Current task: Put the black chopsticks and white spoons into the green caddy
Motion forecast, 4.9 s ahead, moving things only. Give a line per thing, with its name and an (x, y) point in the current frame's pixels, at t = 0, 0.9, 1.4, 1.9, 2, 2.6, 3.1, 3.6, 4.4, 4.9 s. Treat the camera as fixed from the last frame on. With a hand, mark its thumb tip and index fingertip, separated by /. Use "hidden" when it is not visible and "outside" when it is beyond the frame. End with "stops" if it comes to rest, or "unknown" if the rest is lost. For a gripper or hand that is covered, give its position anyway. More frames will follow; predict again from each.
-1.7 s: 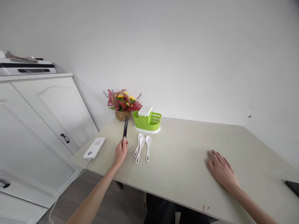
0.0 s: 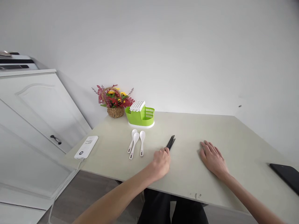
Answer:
bunch of black chopsticks: (168, 148) (165, 155) stops
bunch of white spoons: (136, 142) (138, 139) (137, 140) (137, 139) (137, 139) (138, 138) (174, 141) (190, 145) (191, 148) (192, 151)
left hand: (162, 165)/(167, 150) (141, 146)/(136, 136) (137, 144)/(129, 139) (137, 143)/(132, 142) (137, 143)/(133, 143) (137, 143)/(136, 144) (171, 147)/(170, 148) (187, 151)/(186, 153) (182, 157)/(185, 154) (185, 158)/(184, 154)

